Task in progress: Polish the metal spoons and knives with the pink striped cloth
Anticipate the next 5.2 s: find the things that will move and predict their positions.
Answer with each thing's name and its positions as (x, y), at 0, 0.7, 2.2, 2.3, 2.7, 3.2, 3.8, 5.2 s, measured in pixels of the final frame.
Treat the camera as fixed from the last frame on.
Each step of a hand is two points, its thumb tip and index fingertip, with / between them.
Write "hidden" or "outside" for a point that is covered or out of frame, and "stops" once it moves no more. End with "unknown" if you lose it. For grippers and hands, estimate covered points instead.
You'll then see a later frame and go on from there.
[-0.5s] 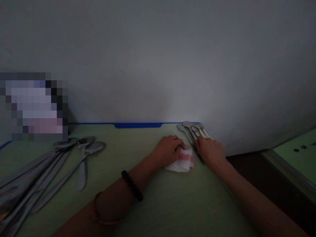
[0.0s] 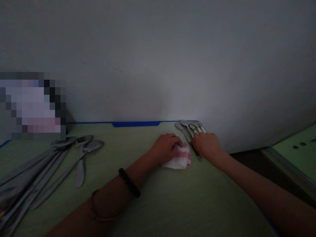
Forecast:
pink and white striped cloth: (180, 159) (178, 159) (133, 147) (133, 146) (128, 148) (138, 150) (152, 135) (150, 137)
round-bowled metal spoon: hidden hidden hidden hidden (38, 153) (95, 174) (115, 174) (141, 160)
right hand: (197, 139)/(197, 142) (194, 137)/(198, 137) (137, 143)/(142, 140) (138, 143)/(142, 140) (130, 156)/(137, 141) (151, 142)/(148, 144) (168, 130)/(160, 125) (164, 131)/(153, 132)

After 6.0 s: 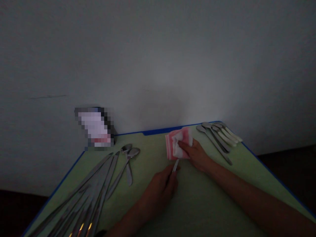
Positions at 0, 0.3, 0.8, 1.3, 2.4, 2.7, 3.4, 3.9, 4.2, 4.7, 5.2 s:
pink and white striped cloth: (178, 144) (179, 144) (177, 145) (178, 145) (181, 139) (183, 139) (186, 136) (172, 150) (169, 151) (169, 149) (177, 142)
round-bowled metal spoon: (175, 166) (176, 166) (175, 165) (176, 169) (180, 162) (182, 158) (184, 160) (176, 150) (174, 146) (172, 149) (180, 165)
left hand: (178, 174)/(181, 176) (177, 173)/(182, 177) (176, 174)/(180, 168) (180, 179)/(183, 170) (182, 178)/(182, 166) (181, 180)/(182, 167) (181, 178)/(184, 191) (178, 173)/(179, 186) (174, 167)/(175, 177) (177, 168)/(177, 182) (183, 184)/(183, 193)
right hand: (180, 143)/(179, 143) (181, 143)/(180, 144) (179, 144)/(177, 146) (180, 145)/(178, 145) (188, 131)/(181, 135) (193, 127)/(188, 136) (189, 131)/(184, 133) (176, 148)/(175, 161) (172, 153)/(171, 162) (174, 149)/(170, 160) (181, 137)/(177, 140)

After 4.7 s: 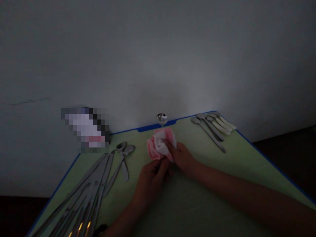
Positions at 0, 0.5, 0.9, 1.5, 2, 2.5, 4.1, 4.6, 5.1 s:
pink and white striped cloth: (161, 144) (169, 136) (170, 135) (168, 139) (172, 136) (171, 137) (174, 133) (171, 136) (175, 131)
round-bowled metal spoon: (164, 143) (173, 157) (170, 157) (169, 160) (171, 159) (168, 157) (170, 152) (167, 156) (169, 152)
left hand: (170, 161)/(170, 175) (176, 175)/(177, 184) (173, 167)/(176, 164) (171, 169)/(176, 165) (173, 168)/(178, 162) (169, 163)/(174, 163) (167, 163)/(173, 159) (168, 164)/(173, 158) (168, 165)/(173, 156)
right hand: (166, 142)/(163, 154) (173, 130)/(170, 134) (176, 128)/(171, 132) (170, 138)/(168, 141) (175, 131)/(174, 139) (172, 138)/(170, 139) (176, 130)/(178, 140) (173, 137)/(169, 138) (179, 129)/(179, 139)

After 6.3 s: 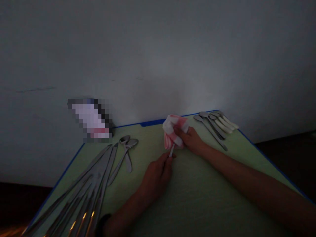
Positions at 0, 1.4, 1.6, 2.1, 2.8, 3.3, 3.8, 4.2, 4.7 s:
pink and white striped cloth: (174, 131) (184, 125) (179, 125) (179, 126) (177, 124) (176, 125) stops
round-bowled metal spoon: (172, 149) (170, 142) (172, 144) (176, 146) (175, 148) (176, 150) (177, 152) (178, 152) (179, 154)
left hand: (172, 159)/(176, 160) (168, 153)/(170, 154) (170, 155)/(171, 157) (175, 161)/(176, 159) (177, 166)/(176, 178) (179, 172)/(175, 178) (182, 175)/(177, 179) (185, 177)/(174, 185) (185, 181)/(174, 188)
right hand: (176, 129)/(174, 135) (193, 116)/(181, 119) (184, 122)/(177, 124) (180, 124)/(177, 128) (178, 126)/(175, 130) (177, 127)/(174, 131) stops

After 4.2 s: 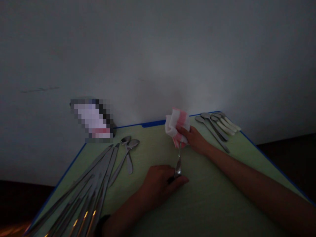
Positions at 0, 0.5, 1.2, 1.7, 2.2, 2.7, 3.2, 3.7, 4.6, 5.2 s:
pink and white striped cloth: (177, 126) (176, 128) (176, 127) (177, 126) (176, 127) (172, 133) (172, 134) (182, 125) (180, 129) (179, 129)
left hand: (186, 179)/(175, 187) (186, 183)/(175, 190) (185, 182)/(177, 189) (182, 177)/(177, 187) (182, 176)/(177, 187) (182, 174)/(177, 187) (181, 172)/(179, 185) (182, 175)/(179, 183) (182, 175)/(180, 183) (180, 173)/(177, 151)
right hand: (178, 128)/(177, 134) (177, 130)/(176, 134) (178, 128)/(177, 134) (178, 128)/(177, 134) (177, 130)/(176, 135) (173, 136)/(175, 141) (175, 134)/(178, 142) (185, 123)/(180, 127) (180, 132)/(177, 130) (180, 131)/(177, 129)

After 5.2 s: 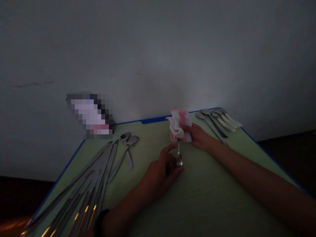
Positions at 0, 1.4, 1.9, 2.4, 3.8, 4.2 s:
left hand: (180, 169)/(177, 148) (180, 169)/(184, 157) (178, 168)/(180, 165) (180, 169)/(183, 159) (177, 168)/(178, 148) (177, 168)/(179, 148)

